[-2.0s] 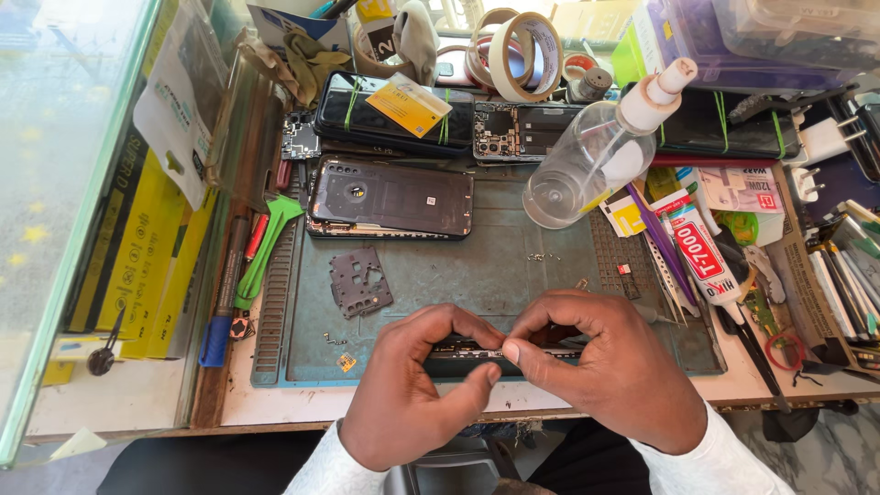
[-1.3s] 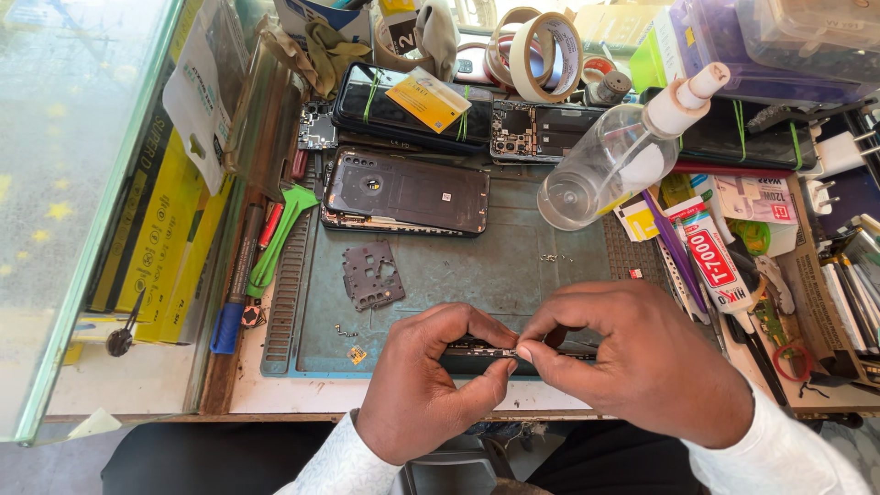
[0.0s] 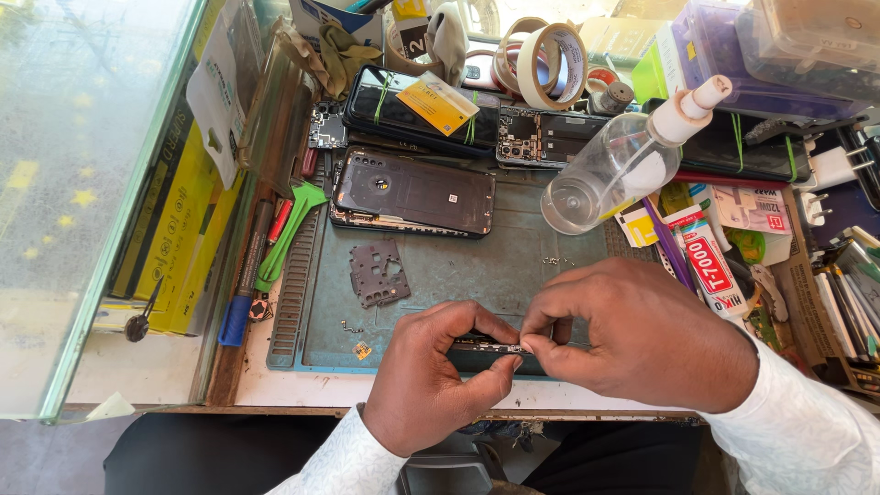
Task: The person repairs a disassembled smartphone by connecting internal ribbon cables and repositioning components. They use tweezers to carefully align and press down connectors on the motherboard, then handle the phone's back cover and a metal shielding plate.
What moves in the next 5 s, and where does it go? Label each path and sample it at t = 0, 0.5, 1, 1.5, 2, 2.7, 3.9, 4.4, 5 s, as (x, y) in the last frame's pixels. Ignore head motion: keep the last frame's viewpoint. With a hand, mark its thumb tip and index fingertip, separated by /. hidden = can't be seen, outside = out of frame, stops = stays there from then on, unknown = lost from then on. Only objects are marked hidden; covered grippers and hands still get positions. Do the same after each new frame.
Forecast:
opened smartphone with exposed battery and motherboard: (523, 355) (521, 356) (517, 356) (513, 355) (513, 349) (514, 353) (525, 356) (529, 358) (541, 348)
left hand: (513, 367)/(504, 343) (509, 370)/(503, 345) (510, 367)/(501, 345) (507, 365)/(498, 343) (504, 362)/(497, 341) (504, 368)/(497, 346) (505, 368)/(501, 342) (508, 367)/(504, 348) (521, 380)/(474, 265)
right hand: (533, 356)/(541, 345) (528, 362)/(537, 343) (531, 355)/(533, 341) (523, 354)/(525, 343) (520, 352)/(529, 334) (521, 355)/(532, 337) (544, 378)/(534, 340) (544, 375)/(535, 344) (563, 371)/(560, 342)

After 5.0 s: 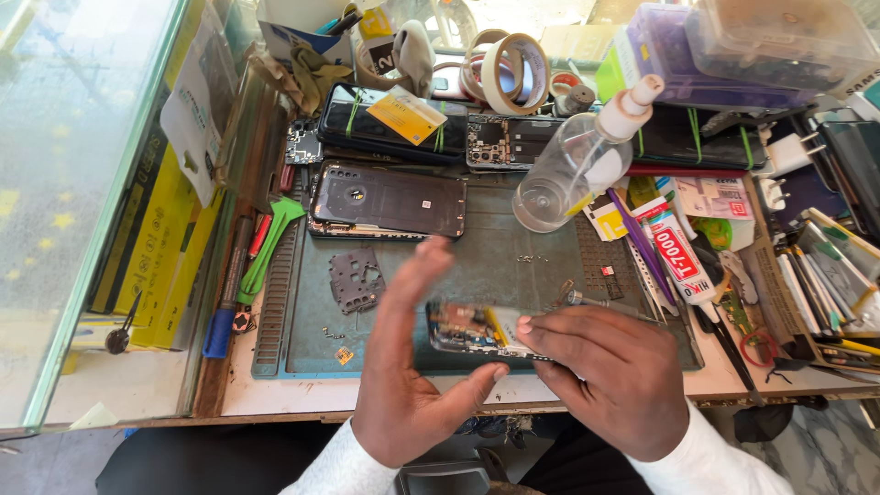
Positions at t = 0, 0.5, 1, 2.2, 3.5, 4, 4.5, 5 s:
left hand: (494, 369)/(440, 262) (506, 387)/(440, 261) (492, 388)/(446, 266) (478, 351)/(503, 359) (479, 351)/(501, 366) (480, 352)/(499, 360) (480, 354)/(498, 360) (481, 344)/(497, 355)
right hand: (537, 359)/(529, 331) (516, 369)/(515, 346) (508, 388)/(505, 355) (517, 391)/(522, 307) (520, 395)/(523, 310) (517, 392)/(511, 316) (522, 393)/(513, 317) (522, 375)/(508, 317)

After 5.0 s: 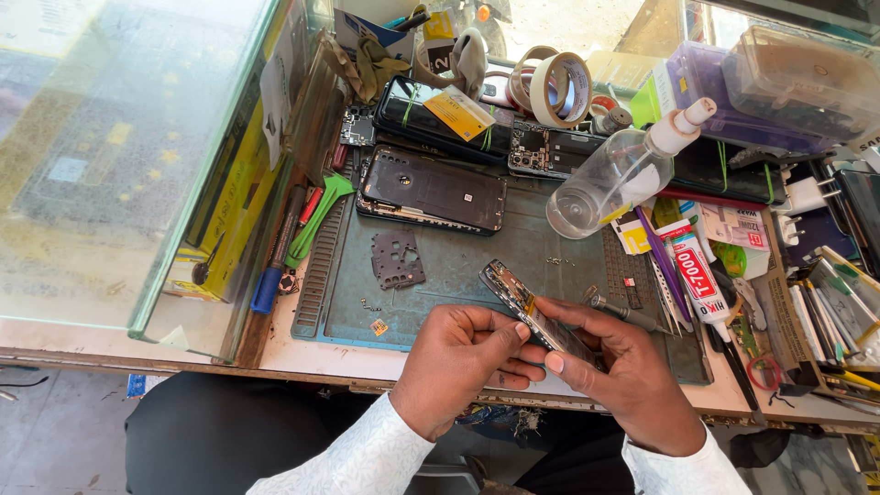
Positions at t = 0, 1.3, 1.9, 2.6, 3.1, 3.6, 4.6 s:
opened smartphone with exposed battery and motherboard: (542, 320) (554, 323) (556, 322) (558, 316) (553, 318) (563, 316) (628, 296)
left hand: (521, 326)/(533, 340) (515, 336)/(533, 344) (515, 331)/(531, 344) (517, 341)/(530, 344) (516, 330)/(531, 341) (518, 333)/(536, 342) (470, 307)/(487, 296)
right hand: (555, 361)/(542, 308) (551, 380)/(555, 304) (548, 377)/(556, 300) (544, 374)/(563, 298) (540, 372)/(555, 297) (548, 374)/(573, 300) (612, 357)/(640, 269)

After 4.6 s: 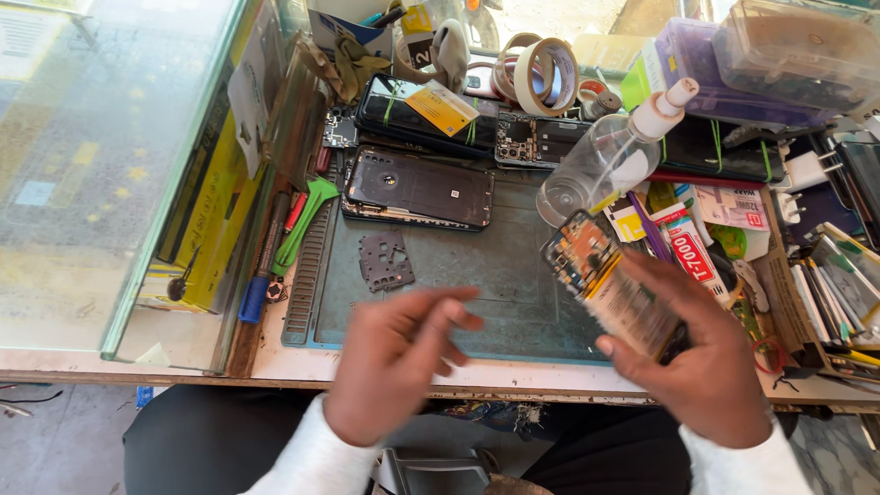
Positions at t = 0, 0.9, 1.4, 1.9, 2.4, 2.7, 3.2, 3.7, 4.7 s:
opened smartphone with exposed battery and motherboard: (615, 289) (518, 308) (530, 313) (530, 313) (530, 313) (530, 313) (530, 313) (533, 315) (519, 312)
left hand: (455, 308)/(473, 296) (460, 320)/(452, 276) (462, 310)/(457, 272) (485, 359)/(493, 255) (473, 364)/(488, 256) (496, 309)/(502, 248) (524, 297)/(526, 285) (526, 295)/(526, 287) (465, 311)/(463, 269)
right hand: (602, 351)/(626, 261) (531, 367)/(544, 237) (559, 372)/(593, 231) (574, 372)/(582, 267) (580, 373)/(577, 276) (577, 379)/(576, 282) (572, 369)/(581, 270) (575, 373)/(564, 297) (553, 377)/(516, 291)

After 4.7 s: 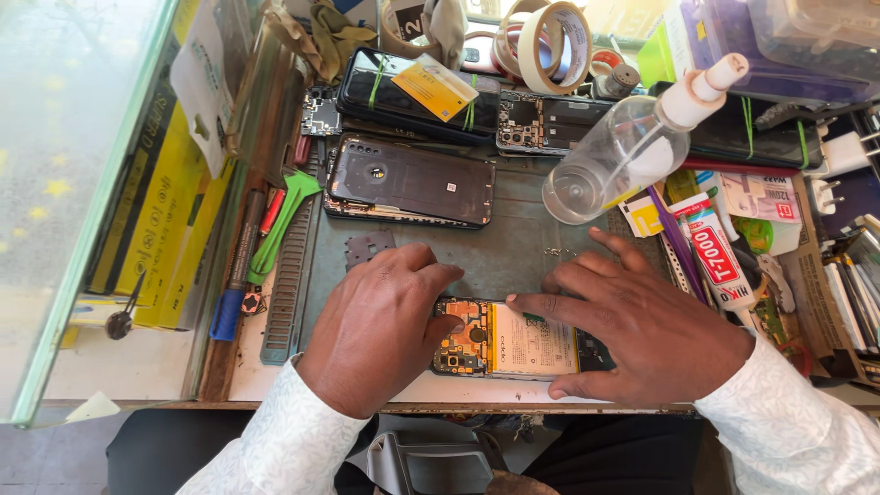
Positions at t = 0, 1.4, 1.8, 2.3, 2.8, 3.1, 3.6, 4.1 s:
opened smartphone with exposed battery and motherboard: (517, 340) (508, 332) (505, 333) (498, 330) (493, 333) (496, 331) (498, 332) (487, 335)
left hand: (456, 325)/(454, 277) (451, 300)/(443, 301) (448, 301)/(442, 302) (443, 295)/(443, 292) (440, 308)/(441, 290) (440, 304)/(440, 300) stops
right hand: (556, 395)/(515, 299) (510, 382)/(497, 298) (502, 382)/(486, 303) (491, 380)/(477, 300) (476, 392)/(476, 307) (499, 340)/(484, 300) (478, 300)/(474, 288) (465, 305)/(466, 287)

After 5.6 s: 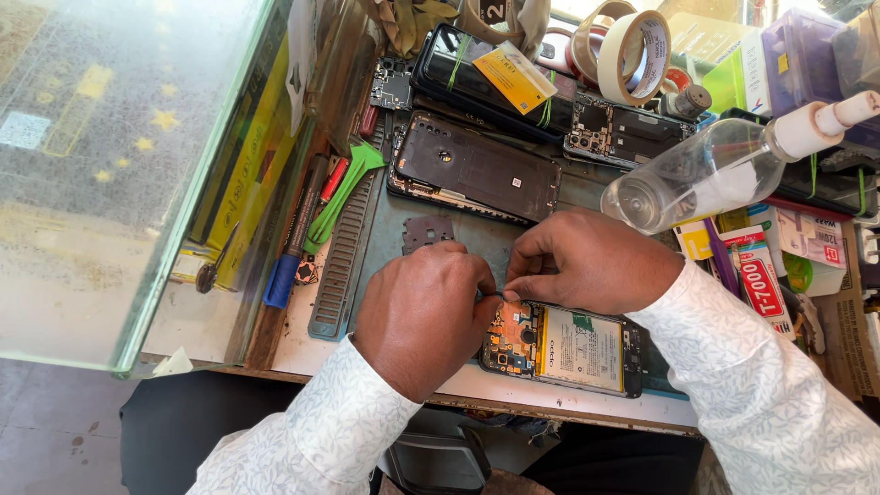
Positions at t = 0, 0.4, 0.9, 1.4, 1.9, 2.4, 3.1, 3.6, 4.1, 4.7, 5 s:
opened smartphone with exposed battery and motherboard: (561, 345) (561, 348) (561, 347) (560, 348) (557, 348) (560, 347) (561, 348) (565, 349) (562, 352) (568, 349) (580, 355)
right hand: (507, 300)/(516, 288) (517, 297)/(516, 283) (511, 297)/(516, 287) (505, 296)/(515, 287) (512, 293)/(513, 284) (512, 295)/(515, 285) (514, 298)/(514, 289) (515, 300)/(518, 283) (515, 298)/(515, 285) (559, 337)/(554, 312) (768, 326)/(768, 312)

